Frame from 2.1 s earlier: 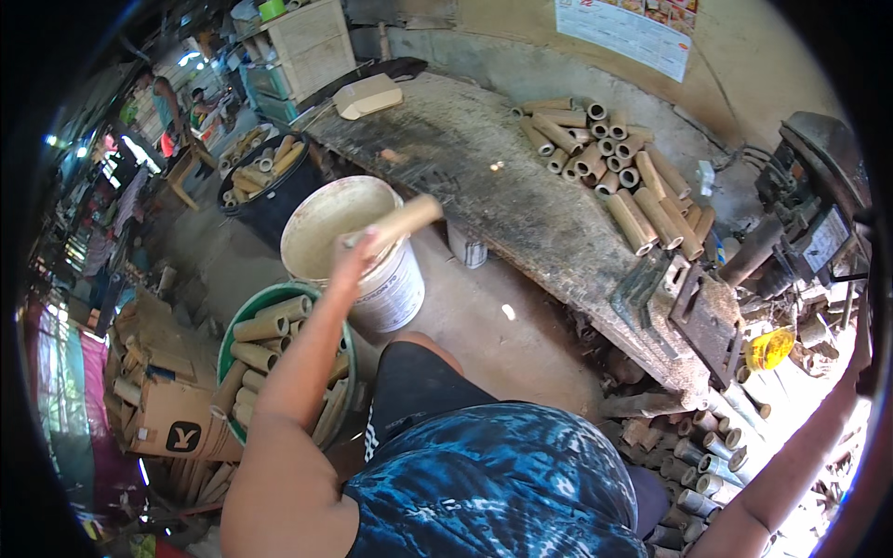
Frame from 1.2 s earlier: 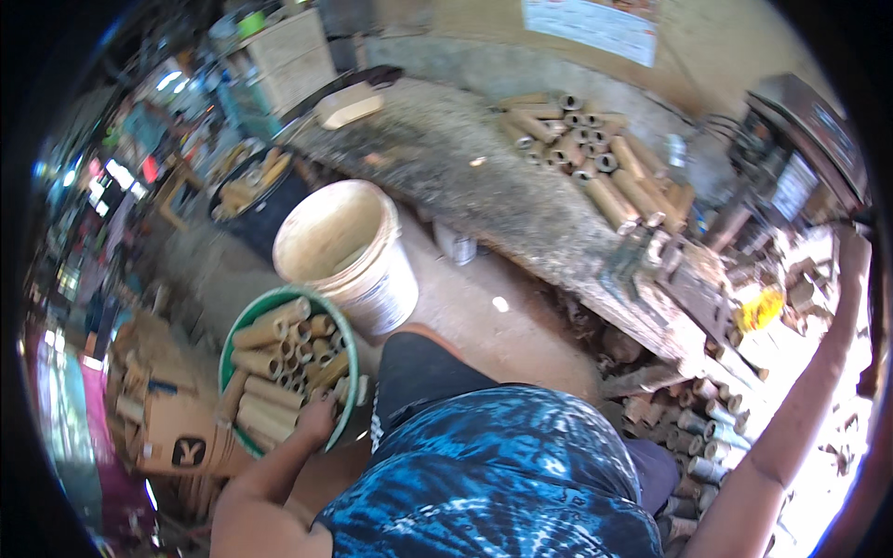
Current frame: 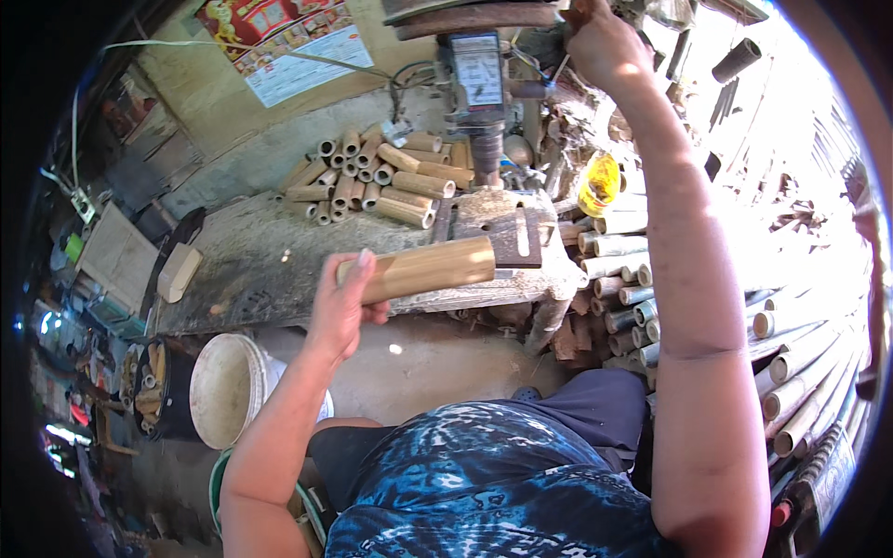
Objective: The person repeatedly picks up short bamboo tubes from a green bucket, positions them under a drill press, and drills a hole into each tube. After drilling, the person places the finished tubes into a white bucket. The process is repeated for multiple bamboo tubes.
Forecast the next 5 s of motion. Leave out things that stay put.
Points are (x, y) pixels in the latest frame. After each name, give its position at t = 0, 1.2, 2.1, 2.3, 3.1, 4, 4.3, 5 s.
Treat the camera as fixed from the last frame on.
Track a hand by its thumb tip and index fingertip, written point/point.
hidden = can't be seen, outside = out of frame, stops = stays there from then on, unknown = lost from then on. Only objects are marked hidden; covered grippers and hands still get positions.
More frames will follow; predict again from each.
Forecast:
short bamboo tube: (419, 271) (463, 223) (463, 223) (463, 223) (470, 219) (517, 211) stops
drill press feed lever: (561, 66) (571, 75) (574, 125) (573, 134) (573, 96) (570, 103) (570, 120) (556, 125)
left hand: (362, 256)/(360, 261) (437, 232)/(433, 219) (438, 230)/(434, 218) (438, 229)/(434, 220) (451, 228)/(444, 216) (500, 223)/(485, 210) stops
right hand: (582, 30)/(590, 13) (602, 51)/(605, 44) (589, 160)/(595, 153) (581, 170)/(588, 167) (609, 102)/(610, 101) (601, 115)/(603, 113) (596, 154)/(594, 143) (546, 146)/(560, 138)

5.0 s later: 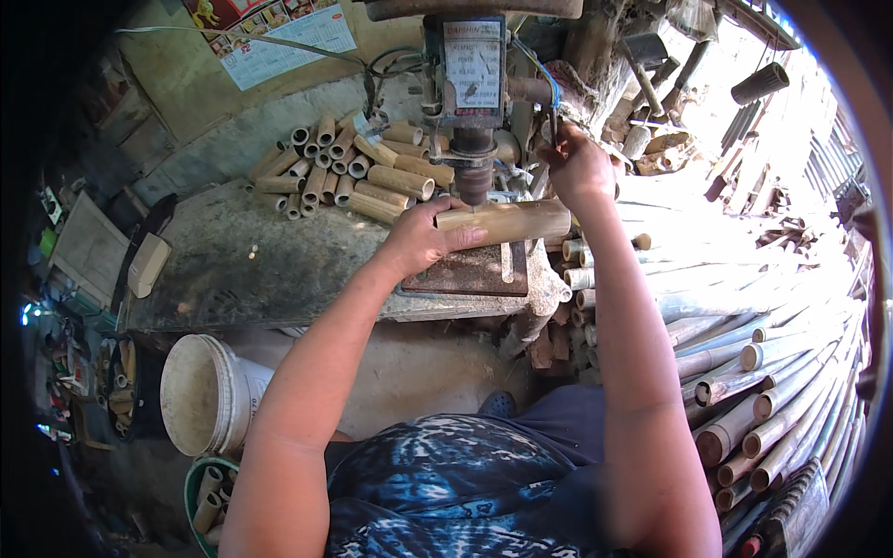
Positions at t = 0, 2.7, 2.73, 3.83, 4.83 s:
short bamboo tube: hidden (213, 392) (225, 369) (440, 236) (441, 234)
drill press feed lever: (554, 128) (568, 68) (570, 68) (578, 65) (589, 117)
left hand: (481, 237)/(465, 216) (155, 396)/(165, 374) (164, 380)/(177, 358) (415, 270)/(400, 225) (417, 267)/(400, 224)
right hand: (540, 152)/(556, 143) (597, 8)/(616, 10) (597, 7)/(615, 9) (608, 16)/outside (614, 140)/(629, 134)

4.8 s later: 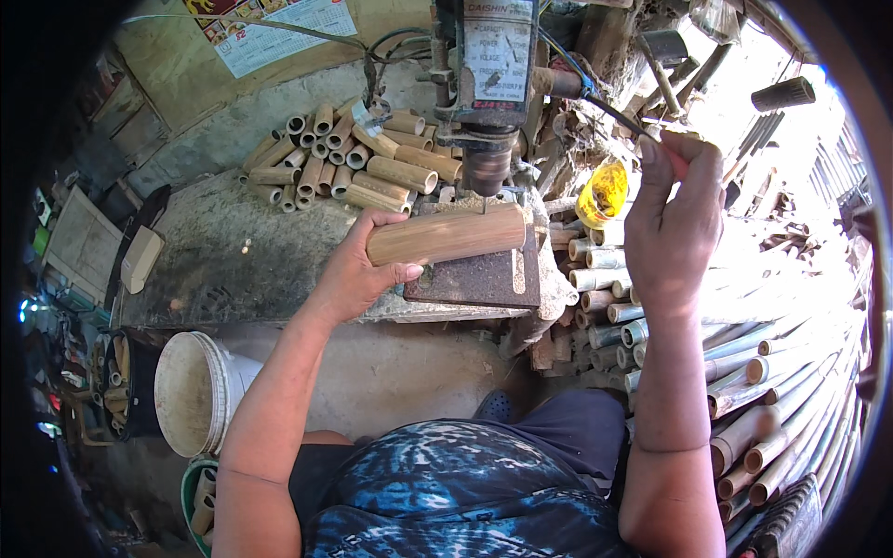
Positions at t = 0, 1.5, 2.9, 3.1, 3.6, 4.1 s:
short bamboo tube: (446, 236) (517, 228) (515, 226) (521, 226) (451, 262) (179, 398)
drill press feed lever: (621, 119) (619, 55) (578, 132) (591, 149) (618, 95) (634, 61)
left hand: (419, 272)/(402, 224) (490, 264)/(468, 214) (490, 261)/(468, 209) (490, 259)/(469, 204) (420, 299)/(399, 245) (168, 417)/(166, 414)
right hand: (647, 147)/(663, 142) (669, 34)/(666, 24) (575, 180)/(587, 169) (597, 197)/(604, 187) (657, 14)/outside (663, 19)/outside

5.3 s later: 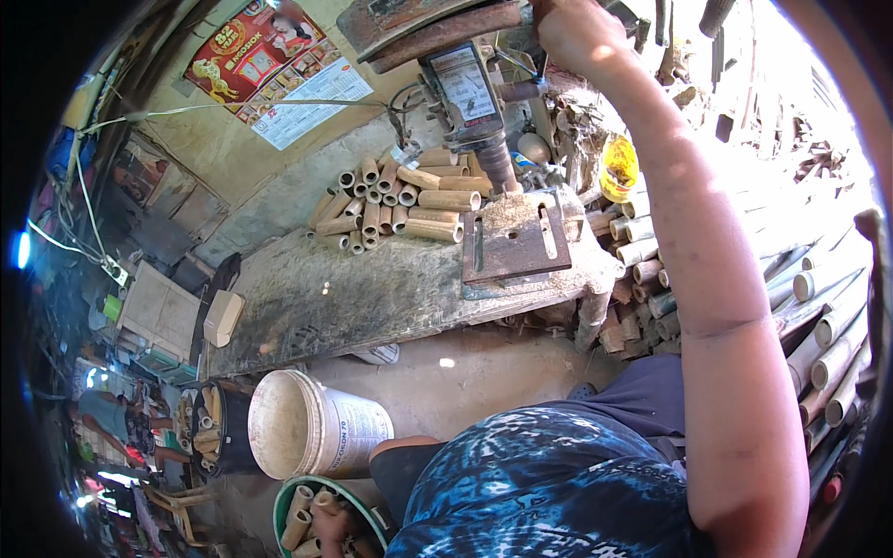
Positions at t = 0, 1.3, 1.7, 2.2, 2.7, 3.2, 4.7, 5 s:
short bamboo tube: hidden (481, 244) (492, 243) (495, 241) (495, 241) (494, 240) (547, 216) (548, 217)
drill press feed lever: (541, 63) (544, 61) (559, 75) (574, 109) (573, 125) (561, 115) (566, 108) (568, 118)
left hand: (342, 513)/(314, 502) (457, 247)/(443, 243) (461, 244)/(451, 240) (465, 239)/(452, 242) (464, 238)/(452, 242) (463, 239)/(453, 240) (530, 234)/(499, 219) (531, 235)/(498, 218)
right hand: (546, 14)/outside (546, 5)/outside (577, 53)/(587, 47) (599, 136)/(606, 125) (592, 163)/(600, 157) (562, 138)/(573, 132) (598, 134)/(596, 121) (596, 155)/(594, 141)

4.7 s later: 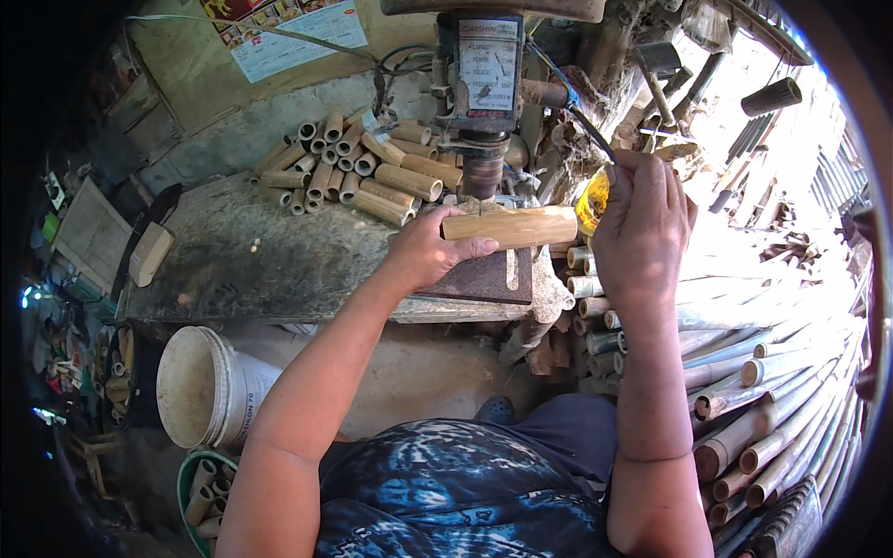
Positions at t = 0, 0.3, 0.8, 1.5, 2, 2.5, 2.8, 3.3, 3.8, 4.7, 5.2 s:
short bamboo tube: (509, 227) (510, 228) (511, 225) (515, 223) (215, 356) (212, 406) hidden hidden hidden hidden hidden
short bamboo tube: hidden hidden hidden hidden hidden hidden hidden (198, 376) (453, 245) (447, 233) (447, 234)
drill press feed lever: (593, 134) (586, 143) (568, 136) (606, 98) (623, 65) (615, 66) (604, 66) (589, 66) (584, 72) (602, 102) (587, 150)
left hand: (492, 250)/(460, 221) (493, 252)/(459, 220) (489, 250)/(459, 218) (492, 249)/(459, 215) (186, 378)/(192, 378) (292, 529)/(284, 523) (280, 536)/(271, 524) (156, 392)/(149, 351) (422, 250)/(402, 221) (419, 256)/(418, 224) (418, 256)/(418, 222)
right hand: (618, 175)/(621, 161) (601, 194)/(606, 178) (560, 170)/(577, 165) (663, 110)/(657, 88) (648, 26)/(649, 13) (652, 34)/(645, 8) (629, 31)/(629, 3) (614, 22)/(623, 7) (619, 29)/(630, 13) (639, 103)/(644, 91) (597, 202)/(606, 187)

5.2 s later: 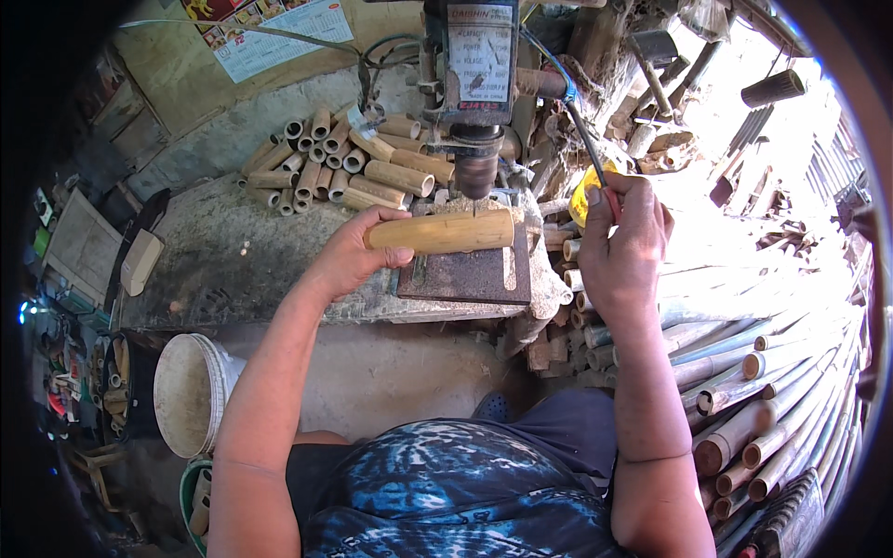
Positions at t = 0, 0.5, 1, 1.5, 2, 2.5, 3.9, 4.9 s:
short bamboo tube: (440, 232) (438, 233) (439, 234) (443, 233) (505, 221) (502, 223) (503, 225) (191, 422)
drill press feed lever: (586, 142) (580, 148) (565, 134) (580, 144) (605, 87) (587, 144) (605, 87) (612, 51)
left hand: (410, 256)/(409, 220) (410, 254)/(409, 220) (409, 256)/(409, 221) (415, 256)/(412, 221) (483, 248)/(467, 211) (477, 248)/(465, 213) (477, 253)/(464, 211) (189, 451)/(178, 447)
right hand: (597, 197)/(606, 181) (586, 202)/(593, 190) (557, 170)/(574, 165) (582, 194)/(594, 183) (652, 74)/(651, 76) (607, 199)/(609, 182) (659, 109)/(656, 90) (645, 17)/outside

